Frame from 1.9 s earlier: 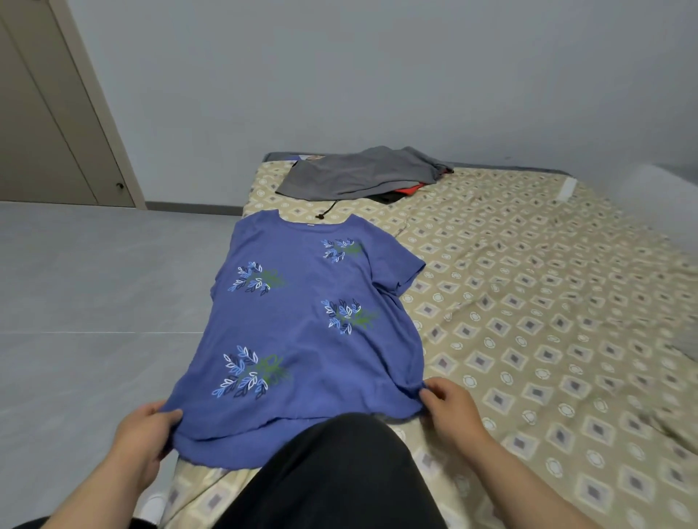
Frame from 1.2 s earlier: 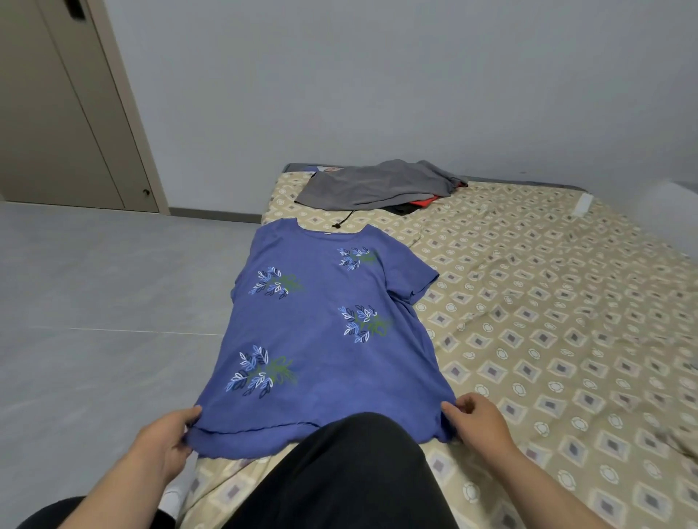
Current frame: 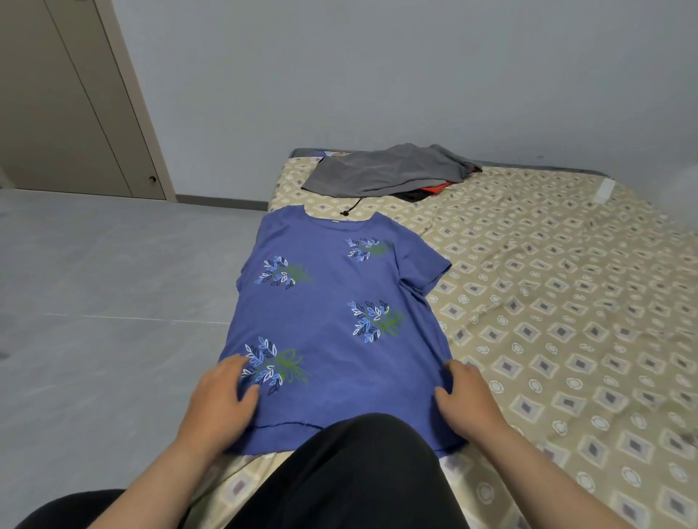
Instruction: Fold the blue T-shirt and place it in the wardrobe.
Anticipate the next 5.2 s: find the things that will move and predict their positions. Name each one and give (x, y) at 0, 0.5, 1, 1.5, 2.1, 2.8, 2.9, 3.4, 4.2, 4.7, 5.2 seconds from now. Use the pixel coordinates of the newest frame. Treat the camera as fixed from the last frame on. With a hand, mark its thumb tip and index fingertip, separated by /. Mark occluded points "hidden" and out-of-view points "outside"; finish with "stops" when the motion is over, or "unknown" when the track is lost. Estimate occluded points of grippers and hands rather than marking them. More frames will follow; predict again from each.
blue floral T-shirt: (333, 316) (333, 316) (325, 299) (359, 288) (377, 302) (352, 268) (350, 264) (386, 289) (359, 296) (366, 257) (361, 278)
left hand: (253, 392)/(245, 365) (362, 338)/(356, 307) (384, 319)/(376, 341) (424, 241)/(433, 234) (460, 240)/(458, 243) (439, 260)/(441, 253) (445, 256)/(447, 246) (440, 228)/(444, 230) (414, 235)/(412, 236) (426, 262)/(422, 236) (366, 283)/(352, 258)
right hand: (442, 389)/(443, 372) (419, 351)/(418, 353) (438, 261)/(441, 260) (435, 263)/(425, 264) (465, 277)/(469, 257) (452, 277)/(464, 247) (453, 278)/(463, 248) (440, 264)/(444, 232) (431, 285)/(421, 280) (436, 284)/(444, 277) (412, 282)/(409, 269)

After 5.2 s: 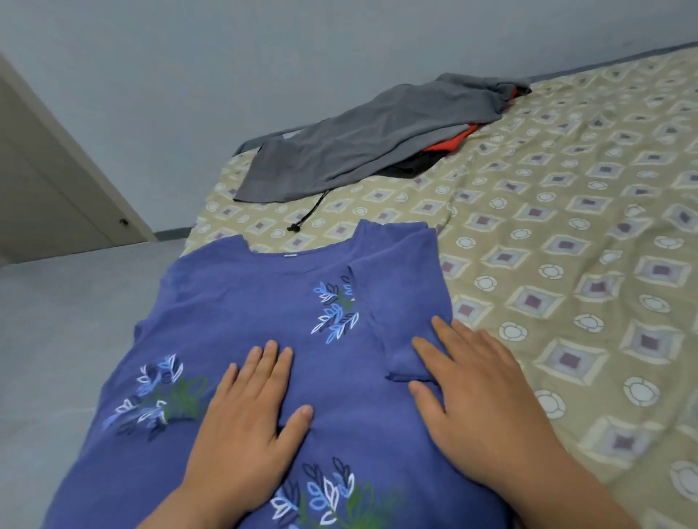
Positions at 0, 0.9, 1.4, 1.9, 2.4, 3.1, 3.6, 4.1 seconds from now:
blue floral T-shirt: (294, 387) (276, 391) (283, 385) (289, 381) (274, 402) (269, 465) (269, 465) (246, 490)
left hand: (300, 403)/(279, 337) (116, 409)/(134, 415) (138, 355)/(154, 344) (131, 355)/(167, 353) (163, 329)/(165, 330) (180, 509)/(197, 455) unknown
right hand: (410, 377)/(407, 331) (102, 399)/(122, 353) (116, 399)/(140, 363) (115, 399)/(136, 369) (218, 335)/(214, 300) (250, 437)/(272, 372) outside outside

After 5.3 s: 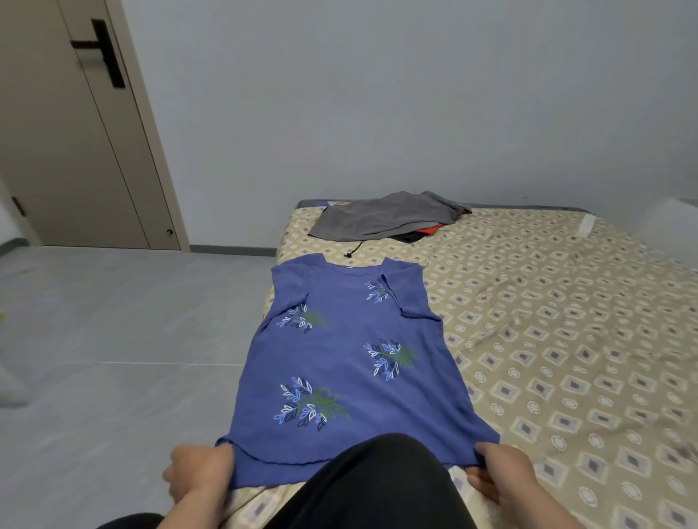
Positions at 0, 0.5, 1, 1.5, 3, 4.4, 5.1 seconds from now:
blue floral T-shirt: (344, 358) (345, 358) (342, 358) (341, 355) (346, 339) (352, 386) (349, 369)
left hand: (234, 446)/(210, 465) (249, 440)/(246, 445) (249, 461)/(247, 464) (235, 460)/(238, 439) (228, 402)/(234, 400) (234, 361)/(233, 365) (272, 296)/(259, 316)
right hand: (481, 458)/(477, 457) (467, 444)/(467, 438) (432, 457)/(442, 459) (462, 426)/(470, 424) (462, 382)/(462, 382) (487, 377)/(474, 374) (420, 301)/(423, 315)

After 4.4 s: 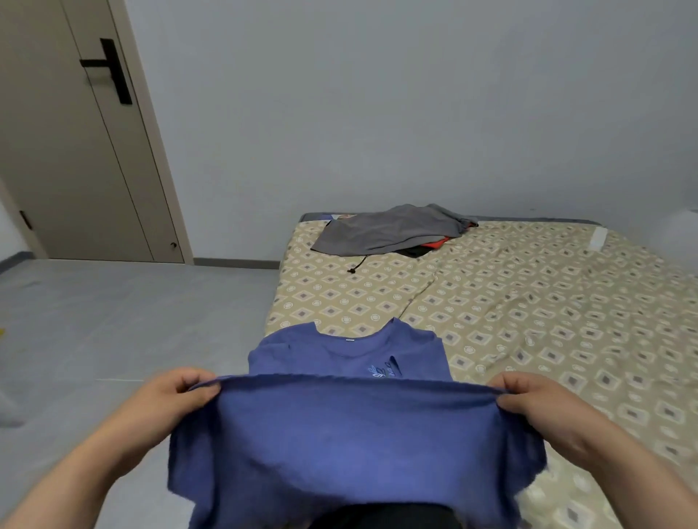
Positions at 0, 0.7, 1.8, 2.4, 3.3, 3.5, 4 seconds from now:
blue floral T-shirt: (354, 420) (350, 390) (356, 385) (353, 353) (358, 398) stops
left hand: (226, 394)/(225, 399) (272, 316)/(258, 337) (295, 469)/(264, 407) (207, 390)/(216, 390) (251, 296)/(243, 315) (257, 295)/(252, 310) (333, 364)/(323, 342)
right hand: (502, 413)/(487, 410) (426, 321)/(430, 337) (416, 452)/(422, 402) (488, 369)/(470, 359) (479, 304)/(483, 321) (458, 299)/(457, 303) (436, 346)/(444, 350)

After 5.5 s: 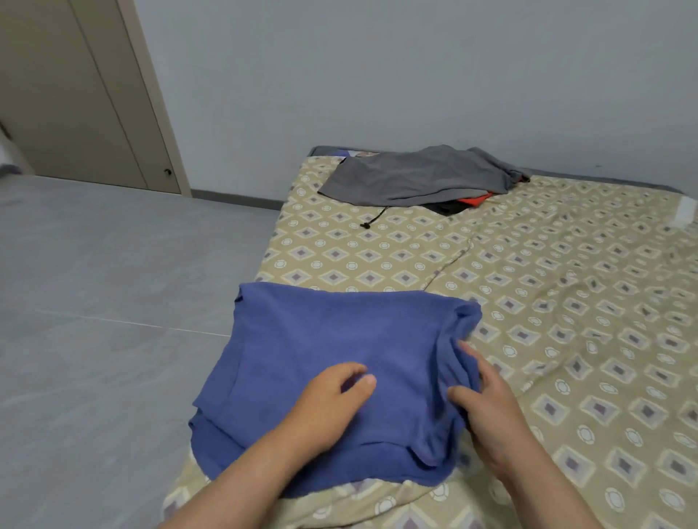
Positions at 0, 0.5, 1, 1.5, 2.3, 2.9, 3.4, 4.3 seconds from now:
blue floral T-shirt: (338, 365) (317, 378) (307, 371) (278, 364) (276, 384) (294, 429) (300, 428) (311, 428)
left hand: (371, 376)/(374, 373) (340, 320)/(338, 322) (300, 306)/(304, 304) (245, 292)/(251, 287) (214, 387)/(221, 398) (215, 461)/(213, 473) (240, 350)/(241, 349) (259, 318)/(261, 307)
right hand: (448, 393)/(440, 341) (335, 427)/(320, 368) (302, 420)/(289, 370) (200, 406)/(233, 415) (316, 408)/(317, 413) (374, 462)/(369, 462) (351, 352)/(377, 331) (371, 318)/(373, 317)

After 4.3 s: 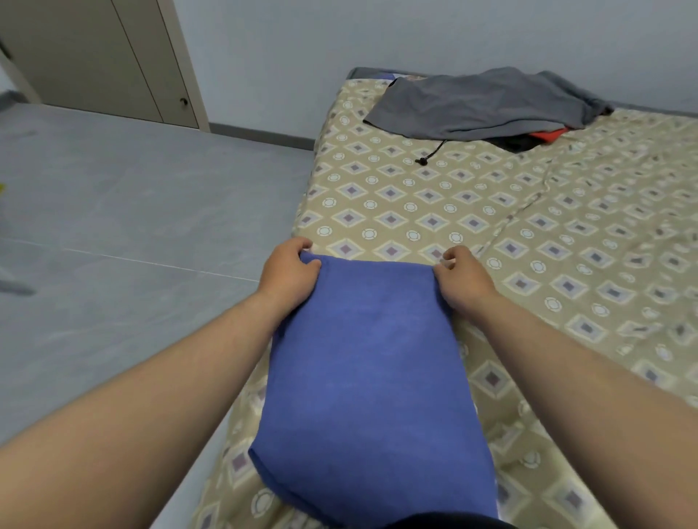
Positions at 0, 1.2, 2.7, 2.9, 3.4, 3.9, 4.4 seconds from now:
blue floral T-shirt: (371, 382) (372, 398) (364, 348) (361, 336) (355, 334) (362, 332) (362, 332)
left hand: (313, 262)/(312, 250) (293, 446)/(294, 422) (285, 334)/(277, 348) (273, 293)/(270, 305) (248, 321)/(265, 343) (334, 352)/(324, 309) (355, 317)/(344, 280)
right hand: (438, 266)/(439, 266) (502, 473)/(501, 485) (448, 303)/(459, 323) (443, 275)/(445, 299) (434, 305)/(444, 308) (399, 332)/(416, 298) (392, 310)/(408, 276)

